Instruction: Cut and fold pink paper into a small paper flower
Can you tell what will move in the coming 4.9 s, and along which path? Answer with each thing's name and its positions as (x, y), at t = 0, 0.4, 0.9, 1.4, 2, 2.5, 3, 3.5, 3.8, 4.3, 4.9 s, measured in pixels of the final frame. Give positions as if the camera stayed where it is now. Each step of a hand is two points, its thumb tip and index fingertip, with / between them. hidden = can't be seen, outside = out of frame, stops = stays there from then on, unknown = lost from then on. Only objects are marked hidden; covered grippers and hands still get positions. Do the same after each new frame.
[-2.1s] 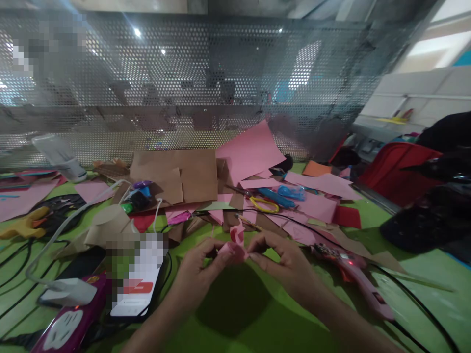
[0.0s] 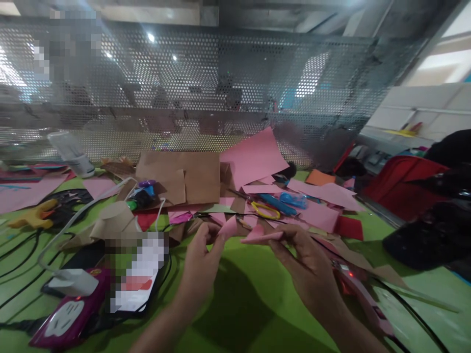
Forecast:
folded pink paper piece: (228, 228) (240, 235) (248, 235) (248, 242) (245, 255) (239, 252) (240, 256) (239, 258) (245, 258) stops
folded pink paper piece: (261, 235) (252, 250) (254, 248) (254, 250) (250, 261) (244, 264) (246, 264) (246, 263) (251, 262) (255, 263) (255, 265)
left hand: (225, 232)/(226, 236) (234, 239)/(236, 238) (242, 246)/(247, 240) (241, 246)/(250, 244) (251, 258)/(251, 237) (244, 250)/(242, 244) (243, 247)/(243, 240) (239, 243)/(242, 241) (241, 244)/(243, 242) (238, 244)/(240, 249) (238, 241)/(234, 257)
right hand: (270, 240)/(269, 240) (259, 242)/(257, 241) (262, 239)/(258, 242) (260, 240)/(259, 243) (254, 248)/(252, 247) (253, 246)/(254, 252) (249, 256)/(246, 254) (244, 255)/(246, 255) (250, 248)/(253, 255) (255, 247)/(257, 251) (255, 247)/(256, 254)

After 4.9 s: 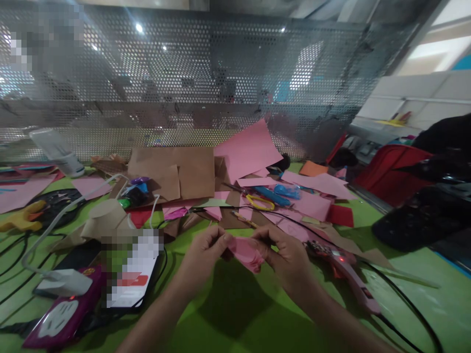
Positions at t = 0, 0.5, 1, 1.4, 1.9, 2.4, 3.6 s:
folded pink paper piece: (242, 250) (243, 249) (244, 248) (239, 242) (227, 256) (243, 248) (246, 250)
folded pink paper piece: (250, 255) (249, 252) (252, 252) (257, 244) (261, 245) (254, 247) (253, 255)
left hand: (233, 233)/(229, 248) (234, 239)/(234, 256) (237, 239)/(246, 237) (228, 235)/(226, 234) (235, 239)/(235, 236) (237, 241)/(228, 238) (232, 244)/(235, 251)
right hand: (250, 238)/(251, 245) (248, 239)/(248, 246) (249, 236)/(253, 242) (254, 229)/(253, 233) (263, 240)/(259, 237) (255, 231)/(252, 229) (247, 240)/(244, 241)

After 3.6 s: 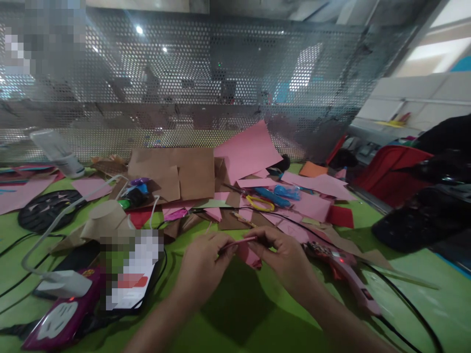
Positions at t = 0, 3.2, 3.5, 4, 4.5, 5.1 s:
folded pink paper piece: (246, 251) (241, 240) (234, 238) (246, 255) (250, 255) (249, 245)
folded pink paper piece: (252, 256) (246, 241) (239, 239) (253, 259) (256, 258) (257, 248)
left hand: (232, 245)/(235, 253) (232, 236)/(233, 247) (228, 232)/(230, 249) (237, 241)/(235, 260) (240, 247)/(235, 264) (234, 237)/(235, 249)

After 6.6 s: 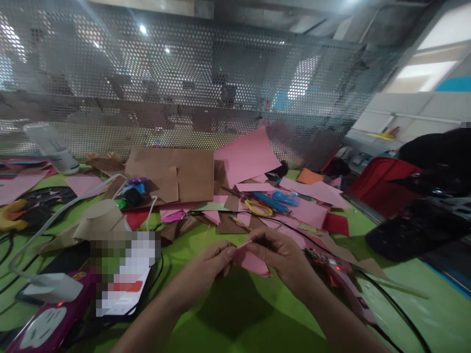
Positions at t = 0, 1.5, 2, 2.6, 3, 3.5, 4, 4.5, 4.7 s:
folded pink paper piece: (249, 260) (245, 255) (245, 259) (243, 251) (239, 254) (237, 256) stops
folded pink paper piece: (255, 263) (253, 257) (253, 262) (249, 256) (245, 259) stops
left hand: (237, 246)/(230, 269) (235, 250)/(246, 248) (233, 245)/(229, 269) (233, 246)/(234, 246) (229, 238)/(232, 243) (227, 236)/(230, 247) (227, 237)/(224, 247) (229, 238)/(229, 240) (230, 240)/(233, 239)
right hand: (247, 242)/(247, 245) (248, 247)/(247, 243) (248, 249)/(245, 246) (248, 244)/(244, 232) (245, 241)/(250, 244) (243, 243)/(243, 246) (244, 246)/(242, 247) (245, 241)/(241, 240) (243, 244)/(242, 245)

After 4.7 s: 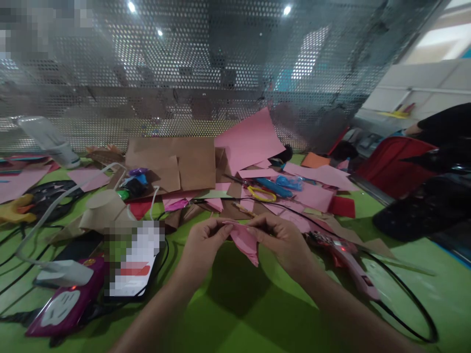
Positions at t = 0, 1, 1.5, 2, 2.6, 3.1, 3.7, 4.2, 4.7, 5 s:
folded pink paper piece: (244, 242) (215, 255) (214, 257) (213, 259) (215, 255) (215, 254) (216, 254) (216, 256) hidden hidden
folded pink paper piece: (249, 246) (238, 236) (236, 233) (239, 233) (242, 230) (240, 231) (244, 238) (246, 239) (244, 240) (241, 239)
pink hot glue gun: (344, 255) (344, 255) (350, 269) (468, 264) (291, 225) (286, 233) (279, 239) (280, 237) (275, 240) (273, 241)
left hand: (234, 225)/(237, 224) (226, 223)/(222, 225) (225, 223)/(220, 222) (226, 224)/(223, 223) (224, 221)/(226, 227) (225, 222)/(227, 226) (229, 222)/(229, 227) (236, 227)/(229, 225) (238, 228)/(225, 228) (235, 228)/(224, 229)
right hand: (247, 228)/(247, 230) (289, 225)/(280, 230) (369, 289)/(368, 285) (434, 302)/(425, 277) (285, 239)/(279, 247) (280, 249)/(268, 245) (273, 252)/(267, 250) (275, 251)/(270, 255) (271, 252)/(257, 241) (270, 252)/(257, 242)

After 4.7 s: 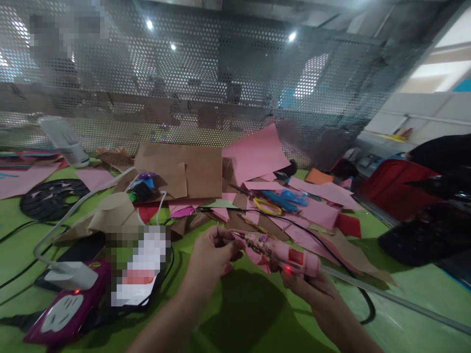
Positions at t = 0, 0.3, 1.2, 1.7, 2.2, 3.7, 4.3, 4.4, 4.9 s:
folded pink paper piece: (252, 254) (249, 253) (246, 253) (243, 249) (244, 250) (242, 246) (243, 247) (243, 247) (244, 252)
left hand: (247, 241)/(232, 240) (244, 241)/(231, 241) (239, 243)/(229, 243) (235, 242)/(227, 242) (236, 241)/(228, 243) (231, 240)/(226, 242) (232, 240)/(227, 243) (231, 240)/(226, 243) (233, 244)/(228, 245)

